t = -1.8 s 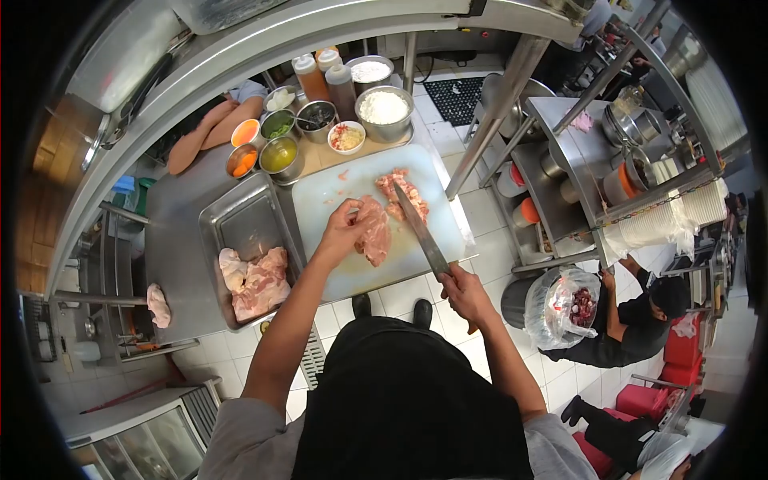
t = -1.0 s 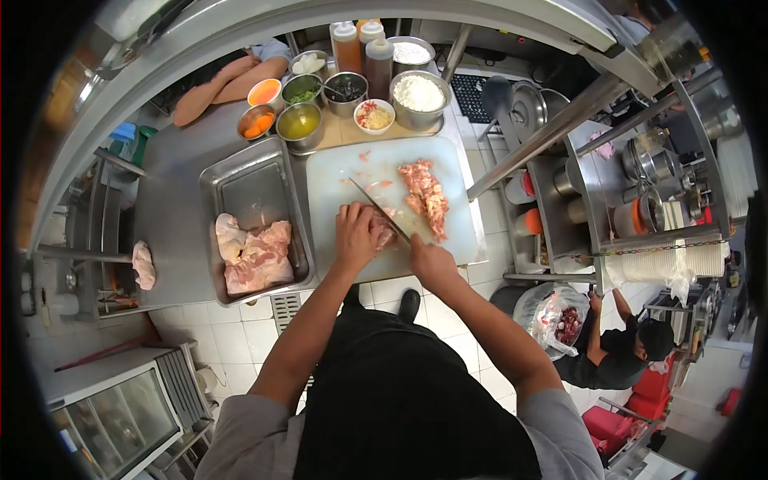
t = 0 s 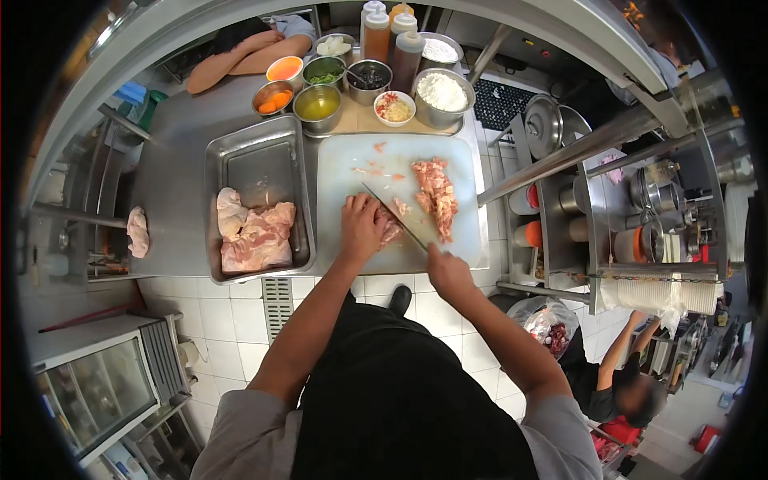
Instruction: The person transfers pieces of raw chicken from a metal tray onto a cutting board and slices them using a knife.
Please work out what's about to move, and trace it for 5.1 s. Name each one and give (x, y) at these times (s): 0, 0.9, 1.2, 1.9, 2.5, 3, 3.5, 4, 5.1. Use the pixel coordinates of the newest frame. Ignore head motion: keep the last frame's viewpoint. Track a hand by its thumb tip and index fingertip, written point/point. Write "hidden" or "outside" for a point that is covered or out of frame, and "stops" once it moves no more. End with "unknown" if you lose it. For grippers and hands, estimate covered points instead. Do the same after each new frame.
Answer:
large kitchen knife: (408, 230) (406, 230) (406, 232) (406, 235) (397, 206) (417, 250) (396, 208) (412, 252) (399, 235)
left hand: (380, 214)/(378, 208) (377, 218)/(375, 208) (379, 218)/(375, 210) (377, 222)/(375, 212) (377, 226)/(373, 212) (382, 225)/(381, 214) (381, 228)/(380, 213) (385, 233)/(385, 217) (378, 230)/(380, 218)
right hand: (431, 262)/(434, 253) (431, 262)/(433, 251) (429, 263)/(433, 254) (430, 269)/(433, 258) (415, 231)/(420, 226) (442, 284)/(443, 272) (409, 235)/(415, 227) (432, 290)/(437, 279) (419, 270)/(422, 256)

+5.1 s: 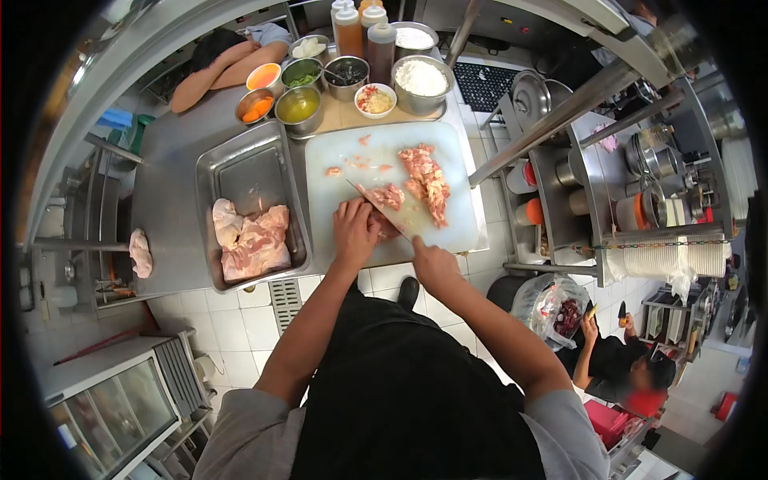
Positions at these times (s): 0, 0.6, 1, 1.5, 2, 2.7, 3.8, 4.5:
large kitchen knife: (392, 224) (384, 199) (377, 211) (368, 199) (368, 207) (364, 195) (364, 202) (403, 249)
raw chicken piece: (380, 227) (374, 218) (373, 228) (374, 225) (370, 226) (367, 222) (367, 224) (363, 233)
left hand: (371, 222)/(371, 209) (372, 222)/(369, 208) (367, 221)/(366, 209) (368, 223)/(367, 210) (366, 224)/(363, 211) (366, 223)/(364, 211) (368, 224)/(366, 214) (361, 227)/(358, 217)
right hand: (417, 257)/(418, 243) (399, 222)/(402, 211) (403, 245)/(407, 235) (392, 230)/(394, 212) (393, 239)/(395, 226) (384, 219)/(383, 198) (385, 225)/(384, 205) (433, 287)/(434, 270)

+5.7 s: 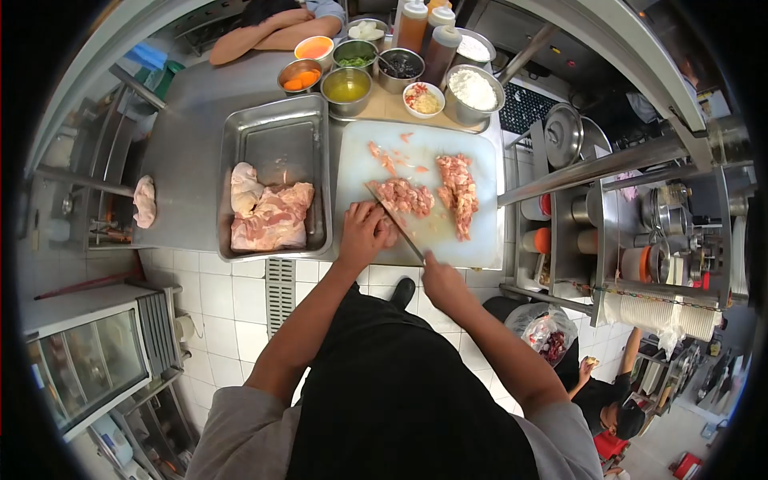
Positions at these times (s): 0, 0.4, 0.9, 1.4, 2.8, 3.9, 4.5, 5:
large kitchen knife: (407, 236) (405, 233) (427, 205) (469, 204) (416, 229) (422, 235) (425, 237) (405, 217)
raw chicken piece: (384, 232) (380, 229) (387, 231) (393, 226) (401, 223) (402, 221) (400, 216) (394, 222)
left hand: (382, 226)/(382, 212) (378, 228)/(378, 215) (384, 228)/(380, 220) (398, 233)/(397, 224) (399, 221)/(402, 206) (399, 220)/(399, 209) stops
right hand: (425, 271)/(428, 254) (428, 271)/(432, 261) (435, 231)/(440, 222) (475, 237)/(473, 235) (429, 262)/(434, 255) (439, 272)/(443, 261) (441, 269)/(447, 260) (423, 250)/(427, 239)

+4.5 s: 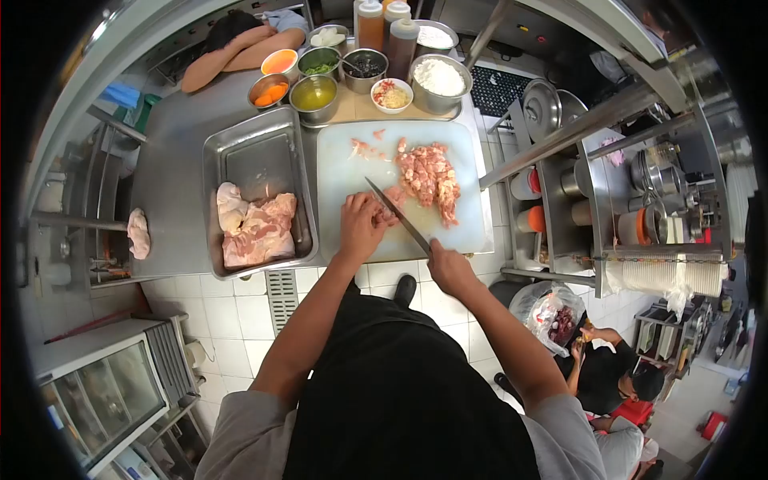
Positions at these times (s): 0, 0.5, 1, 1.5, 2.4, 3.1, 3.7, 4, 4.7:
large kitchen knife: (410, 229) (387, 212) (388, 211) (416, 240) (396, 226) (412, 208) (425, 201) (413, 207) (433, 220)
raw chicken piece: (382, 212) (377, 219) (379, 217) (386, 224) (376, 222) (379, 206) (396, 200) (386, 207) (391, 207)
left hand: (382, 218)/(379, 209) (378, 218)/(376, 208) (380, 217)/(378, 208) (379, 218)/(378, 211) (378, 221)/(377, 212) (372, 219)/(372, 208) (394, 210)/(397, 201) (401, 212)/(401, 206) (424, 236)/(424, 228)
right hand: (431, 259)/(436, 250) (409, 242)/(412, 231) (411, 244)/(413, 231) (439, 274)/(443, 263) (417, 261)/(421, 250) (429, 241)/(433, 232) (442, 226)/(445, 220) (431, 234)/(435, 228) (450, 252)/(456, 248)

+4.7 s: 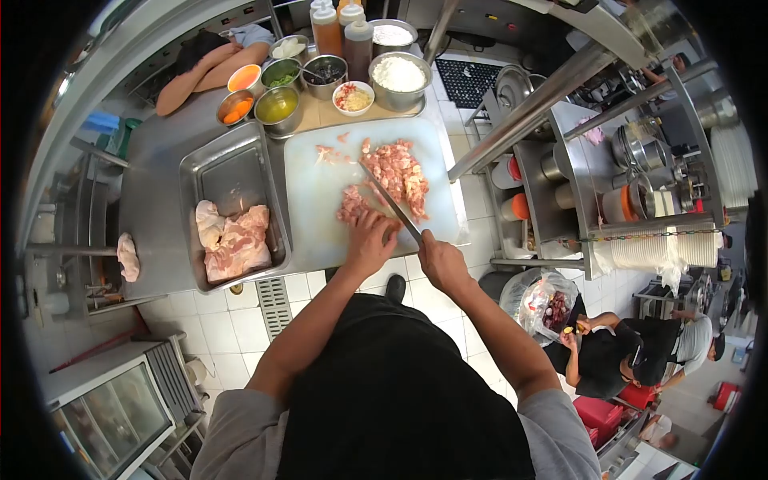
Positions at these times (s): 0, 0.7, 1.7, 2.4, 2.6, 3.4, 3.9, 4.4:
large kitchen knife: (402, 217) (419, 229) (326, 226) (344, 194) (381, 180) (388, 201) (398, 209) (420, 219)
raw chicken piece with pale skin: (209, 223) (209, 223) (209, 223) (210, 221) (210, 226) (194, 231) (358, 210) (360, 209)
left hand: (394, 234)/(393, 226) (381, 214)/(381, 211) (235, 226)/(226, 215) (210, 214)/(203, 205) (220, 210)/(205, 205) (175, 217)/(180, 209) (337, 167)/(337, 162) (376, 232)/(373, 219)
right hand: (421, 248)/(428, 243) (440, 259)/(445, 252) (348, 246)/(352, 237) (357, 216)/(363, 213) (391, 201)/(396, 199) (401, 227)/(404, 231) (404, 234)/(405, 240) (428, 249)/(427, 258)

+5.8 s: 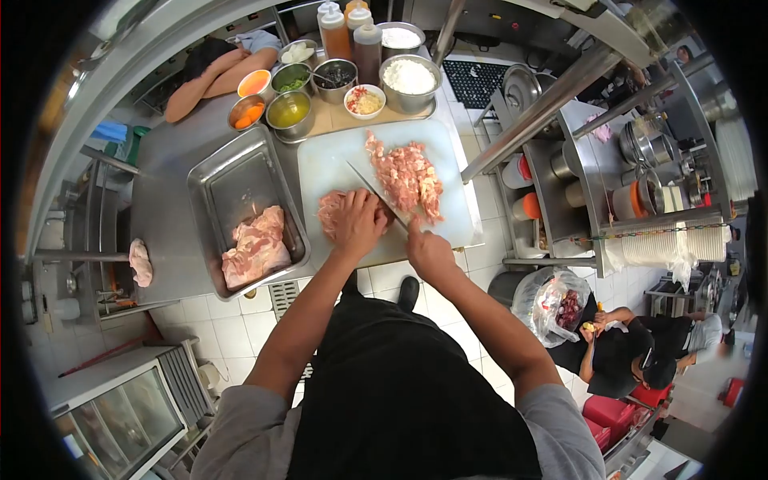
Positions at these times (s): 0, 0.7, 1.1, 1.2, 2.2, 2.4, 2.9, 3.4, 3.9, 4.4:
large kitchen knife: (391, 209) (379, 198) (416, 249) (408, 236) (398, 225) (374, 196) (373, 205) (372, 193) (373, 207) (364, 194)
right hand: (411, 240)/(415, 233) (401, 224)/(404, 212) (436, 282)/(440, 269) (430, 272)/(434, 260) (418, 258)/(421, 242) (396, 224)/(400, 215) (395, 237)/(400, 228) (389, 223)/(393, 211) (395, 241)/(399, 231) (383, 221)/(387, 206)

